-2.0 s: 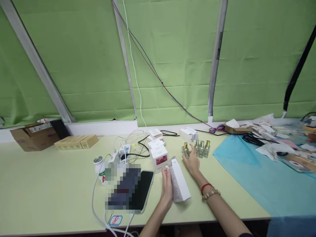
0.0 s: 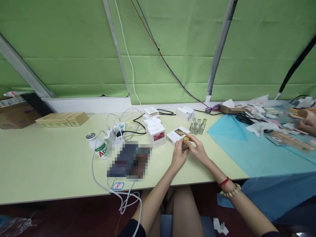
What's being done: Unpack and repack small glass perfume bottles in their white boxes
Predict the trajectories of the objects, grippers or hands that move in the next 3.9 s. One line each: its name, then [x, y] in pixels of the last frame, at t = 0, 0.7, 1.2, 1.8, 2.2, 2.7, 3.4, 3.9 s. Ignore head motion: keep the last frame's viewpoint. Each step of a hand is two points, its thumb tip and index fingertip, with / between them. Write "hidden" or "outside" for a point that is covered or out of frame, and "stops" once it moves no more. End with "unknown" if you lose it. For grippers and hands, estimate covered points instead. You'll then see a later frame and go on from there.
round glass perfume bottle: [186, 145] [186, 147] [185, 148] [190, 156] [186, 151] [181, 151] stops
gold perfume cap: [186, 139] [197, 142] [197, 142] stops
left hand: [188, 149]/[187, 141] [189, 146]/[186, 142] [189, 147]/[187, 141] [188, 147]/[189, 145] [190, 150]/[185, 145] [186, 151]/[180, 147] [190, 154]/[185, 144] [190, 153]/[186, 145]
right hand: [187, 141]/[184, 134] [195, 143]/[194, 139] [185, 143]/[183, 138] [192, 145]/[187, 142] [199, 128]/[188, 128] [182, 148]/[180, 144] [169, 147]/[170, 134] [170, 147]/[168, 133]

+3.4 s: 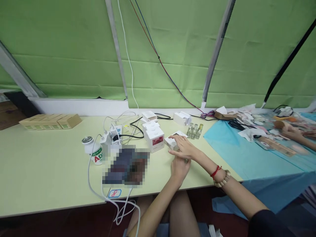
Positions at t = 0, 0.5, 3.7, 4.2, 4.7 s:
right hand: [169, 151]/[169, 138] [171, 151]/[168, 137] [158, 236]/outside [164, 218]/[153, 197] [189, 183]/[178, 191]

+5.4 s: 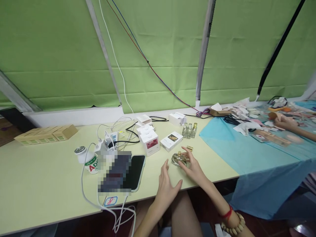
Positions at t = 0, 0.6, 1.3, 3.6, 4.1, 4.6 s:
round glass perfume bottle: [180, 159] [177, 161] [179, 175] hidden hidden [229, 167]
left hand: [179, 178]/[168, 160] [184, 165]/[175, 153] [178, 173]/[174, 156] [160, 159]/[158, 153] [161, 160]/[157, 154] [191, 195]/[184, 167]
right hand: [181, 161]/[182, 148] [177, 156]/[176, 153] [182, 161]/[177, 155] unknown

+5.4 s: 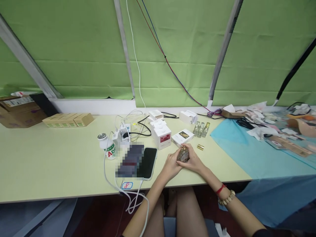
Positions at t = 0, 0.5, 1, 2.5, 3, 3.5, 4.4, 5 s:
round glass perfume bottle: [183, 155] [183, 155] [183, 154] [178, 153] stops
left hand: [183, 164]/[183, 147] [183, 161]/[183, 148] [183, 156]/[180, 148] [185, 175]/[179, 159] [168, 152]/[166, 147] [172, 158]/[170, 152] [177, 158]/[175, 151] [176, 156]/[175, 150]
right hand: [178, 161]/[182, 144] [185, 149]/[181, 146] [183, 145]/[180, 143] [181, 197]/[173, 181] [180, 131]/[176, 130] [169, 137]/[166, 135] [185, 149]/[182, 147] [180, 148]/[175, 147]

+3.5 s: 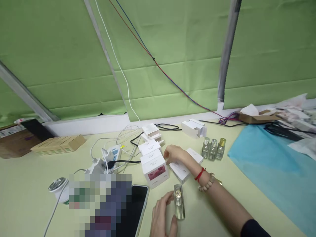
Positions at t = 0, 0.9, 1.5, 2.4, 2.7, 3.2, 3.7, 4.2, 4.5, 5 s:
round glass perfume bottle: [179, 203] [178, 205] [179, 209] [182, 209] [182, 207] [179, 208] [182, 206] [179, 208] [180, 202] [177, 215]
left hand: [171, 212]/[169, 194] [178, 216]/[175, 197] [176, 216]/[175, 195] [196, 224]/[180, 187] [193, 215]/[181, 199] [188, 216]/[182, 197] [188, 215]/[181, 193] [185, 208]/[180, 194] [184, 211]/[179, 193] [163, 207]/[166, 208]
right hand: [168, 165]/[164, 160] [190, 203]/[186, 196] [180, 201]/[174, 196] [181, 208]/[177, 198] [180, 215]/[175, 200] [169, 205]/[174, 198] [168, 175]/[170, 172] [172, 203]/[175, 192] [191, 183]/[190, 177] [206, 198]/[202, 184]

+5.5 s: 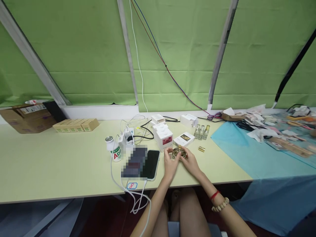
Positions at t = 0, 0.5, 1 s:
left hand: [179, 152]/[172, 149] [172, 150]/[170, 149] [175, 150]/[172, 153]
right hand: [180, 154]/[180, 146] [181, 157]/[182, 143] [196, 150]/[192, 147]

